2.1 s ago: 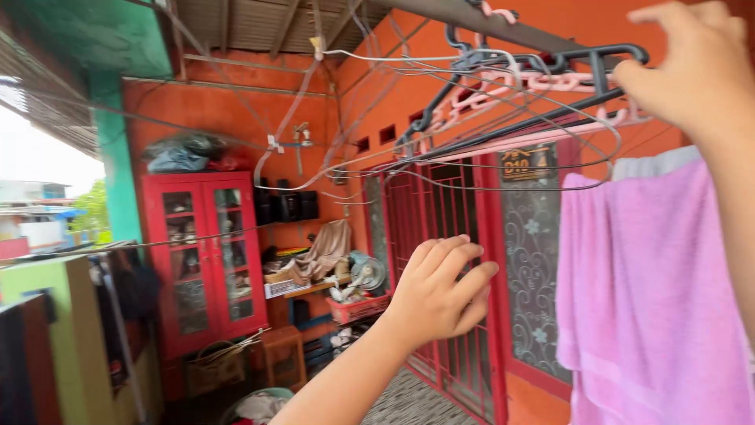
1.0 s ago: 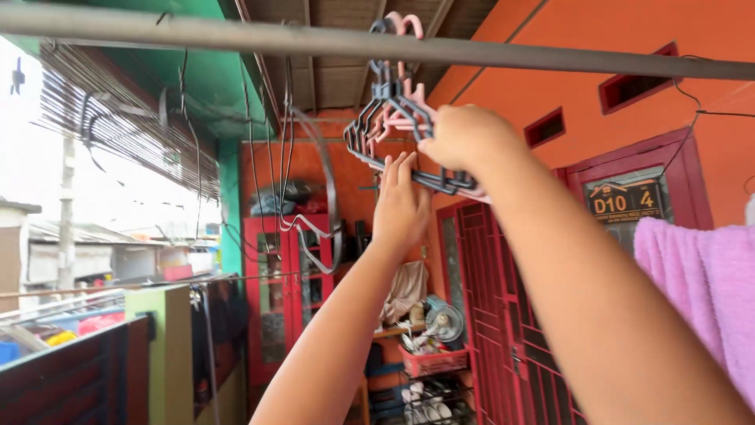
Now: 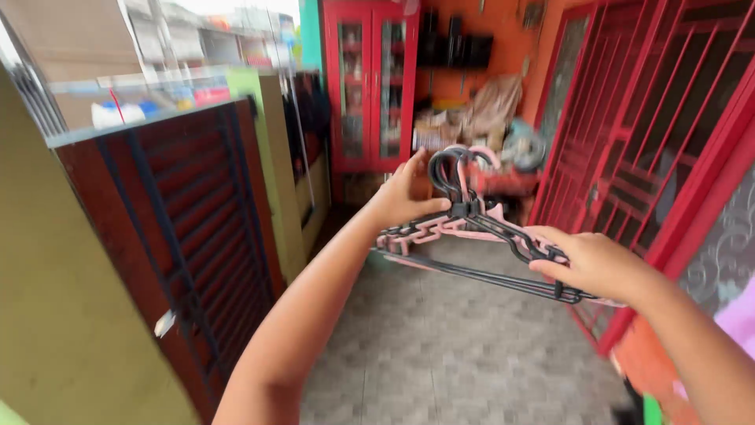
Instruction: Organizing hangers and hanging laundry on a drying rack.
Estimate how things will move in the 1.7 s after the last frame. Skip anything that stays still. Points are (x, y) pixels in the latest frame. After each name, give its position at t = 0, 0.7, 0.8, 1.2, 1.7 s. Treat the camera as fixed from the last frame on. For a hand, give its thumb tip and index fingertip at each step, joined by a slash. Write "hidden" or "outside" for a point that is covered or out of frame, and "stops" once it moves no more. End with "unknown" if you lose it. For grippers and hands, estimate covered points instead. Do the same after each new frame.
bunch of pink and black hangers: (472, 238) (268, 401) (252, 408) outside (248, 392)
left hand: (444, 204)/(432, 155) outside outside outside outside
right hand: (529, 265)/(522, 226) (332, 392)/(348, 334) (315, 407)/(333, 348) (288, 416)/(335, 380) outside/(255, 419)

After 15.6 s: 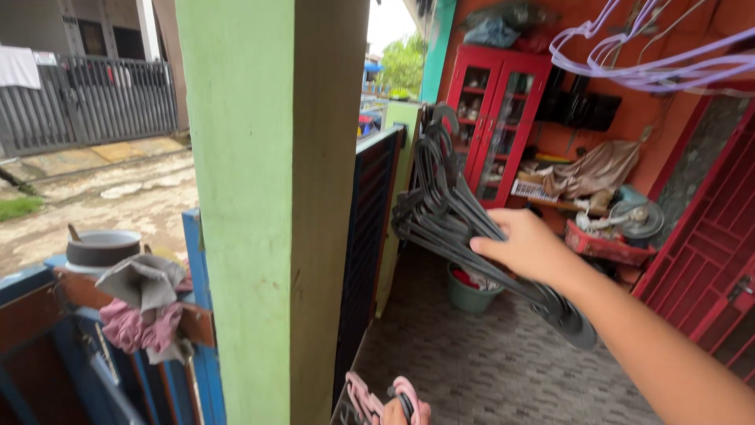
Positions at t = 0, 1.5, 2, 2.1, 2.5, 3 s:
bunch of black hangers: (466, 230) outside outside outside outside outside
right hand: (472, 245)/(467, 232) outside outside outside outside outside

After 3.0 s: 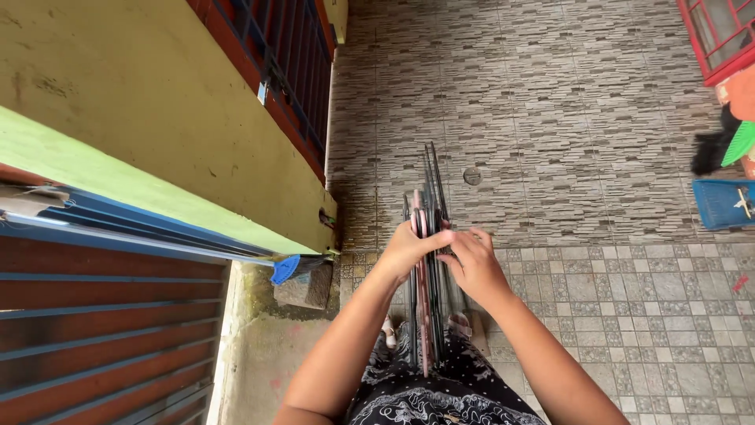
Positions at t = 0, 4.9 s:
bunch of pink and black hangers: (420, 266) (293, 184)
bunch of black hangers: (438, 254) (311, 174)
left hand: (446, 231)/(441, 229) (316, 188)/(320, 198)
right hand: (440, 256)/(446, 242) outside

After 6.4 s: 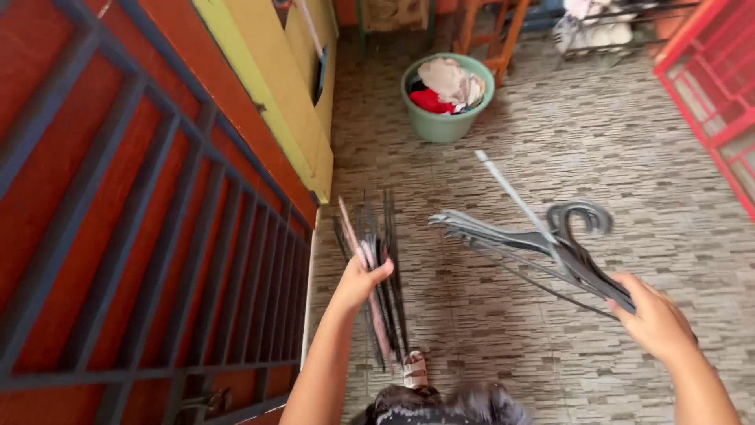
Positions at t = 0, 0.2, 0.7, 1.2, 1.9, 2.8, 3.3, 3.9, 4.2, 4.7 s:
bunch of pink and black hangers: (366, 277) (376, 208) (374, 128) (355, 54) outside (367, 19) (364, 37) (364, 11) stops
bunch of black hangers: (388, 272) (397, 203) (389, 127) (366, 52) outside (373, 12) (368, 30) (366, 4) stops
bunch of gray hangers: (549, 254) (542, 214) (502, 63) (423, 32) (400, 3) (387, 16) (378, 28) (378, 6) (379, 19) (379, 23)
single gray hanger: (554, 246) (539, 201) (485, 62) (431, 17) (408, 22) (401, 29) (403, 27) (384, 13) (386, 15) (385, 21)
left hand: (391, 267)/(386, 260) (399, 197)/(395, 193) (384, 110)/(378, 107) (348, 20)/(354, 37) outside (382, 14)/(373, 14) (371, 30)/(362, 32) (377, 4)/(368, 6) (377, 11)/(370, 10) (382, 7)/(373, 8)
right hand: (608, 302)/(612, 274) (593, 252)/(597, 229) (551, 66)/(540, 52) (463, 4)/outside outside (400, 21)/(381, 18) (393, 16)/(394, 15) (375, 11)/(372, 11) (375, 14)/(373, 9) (373, 20)/(368, 17)

